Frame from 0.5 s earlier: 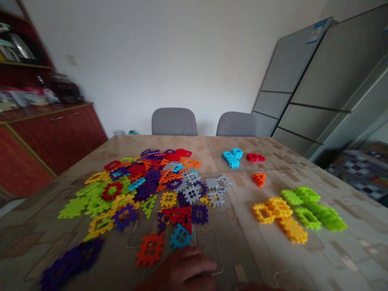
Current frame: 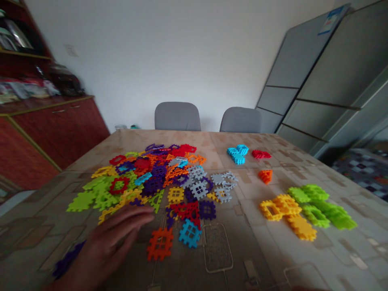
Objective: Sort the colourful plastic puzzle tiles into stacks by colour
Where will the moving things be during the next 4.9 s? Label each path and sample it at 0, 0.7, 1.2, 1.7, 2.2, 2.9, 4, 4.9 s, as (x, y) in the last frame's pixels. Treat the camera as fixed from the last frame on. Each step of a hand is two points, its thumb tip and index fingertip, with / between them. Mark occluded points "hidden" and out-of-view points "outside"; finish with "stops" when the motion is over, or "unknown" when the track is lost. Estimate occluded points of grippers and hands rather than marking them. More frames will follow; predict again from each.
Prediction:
orange square window tile: (160, 243) (160, 243) (161, 252) (157, 244) (157, 246) (158, 249) (163, 258) (162, 256)
light blue square window tile: (190, 234) (190, 234) (190, 234) (187, 234) (189, 240) (187, 246) (176, 253) (176, 253)
left hand: (140, 227)/(154, 219) (155, 258)/(168, 226) (159, 269)/(171, 236) (157, 259)/(165, 230) (159, 261)/(167, 229) (154, 263)/(170, 232) (159, 280)/(174, 243) (159, 277)/(172, 237)

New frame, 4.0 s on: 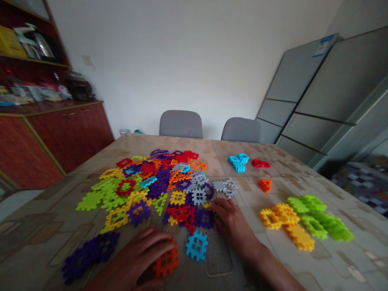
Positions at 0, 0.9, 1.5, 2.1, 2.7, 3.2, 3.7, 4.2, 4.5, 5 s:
yellow open frame tile: hidden hidden (130, 211) (141, 214) (144, 228) (148, 237) (128, 269) (133, 284) (130, 275) (126, 273)
red triangle tile: (177, 213) (177, 213) (177, 213) (177, 213) (177, 213) (177, 213) (177, 213) (174, 213) (173, 229) (169, 231)
grey square window tile: (221, 198) (217, 203) (220, 207) stops
purple square window tile: (139, 213) (139, 213) (139, 213) (138, 222) (138, 233) (136, 232) stops
left hand: (161, 283)/(176, 246) (161, 280)/(175, 240) (139, 212)/(143, 192) (149, 228)/(157, 220) (141, 239)/(154, 208) (144, 235)/(161, 219) (123, 282)/(141, 247) outside/(148, 263) (123, 290)/(150, 246) (155, 225)/(166, 213)
right hand: (219, 216)/(208, 209) (212, 219)/(204, 220) (202, 239)/(194, 242) (179, 276)/(172, 271) (184, 275)/(171, 271) (185, 272)/(173, 271) (204, 256)/(188, 258) (180, 228)/(175, 205) (175, 239)/(173, 221) (177, 206)/(170, 197)

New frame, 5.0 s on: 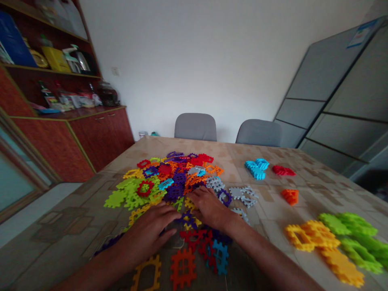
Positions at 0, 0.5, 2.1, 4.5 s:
yellow four-pane window tile: (190, 203) (191, 212) (195, 234) (213, 231)
yellow arched window tile: (138, 214) hidden (143, 218) outside
left hand: (172, 229)/(183, 218) (164, 218)/(180, 210) (137, 228)/(153, 204) (137, 276)/(159, 242)
right hand: (193, 211)/(187, 202) (193, 214)/(188, 193) (204, 252)/(177, 227) outside/(197, 280)

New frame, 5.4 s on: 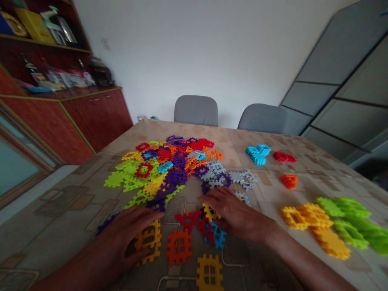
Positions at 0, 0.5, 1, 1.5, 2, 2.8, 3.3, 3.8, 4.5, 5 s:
yellow open frame tile: (148, 241) (147, 248) (146, 247) (149, 249) (154, 248) stops
yellow four-pane window tile: (210, 211) (191, 281) (183, 283) (207, 278) (215, 271) stops
left hand: (146, 242)/(161, 217) (139, 261)/(157, 230) (141, 257)/(158, 227) (145, 255)/(162, 223) (150, 256)/(169, 228) (154, 190)/(163, 181) (165, 190)/(172, 177) (148, 231)/(157, 211) (146, 268)/(165, 228) (146, 262)/(165, 225)
right hand: (217, 216)/(199, 203) (210, 282)/(202, 253) (187, 270)/(180, 254) (206, 274)/(194, 247) (233, 236)/(217, 212) (226, 203)/(216, 195) (219, 222)/(208, 211) (196, 262)/(195, 252) (210, 273)/(197, 249) (216, 272)/(199, 246)

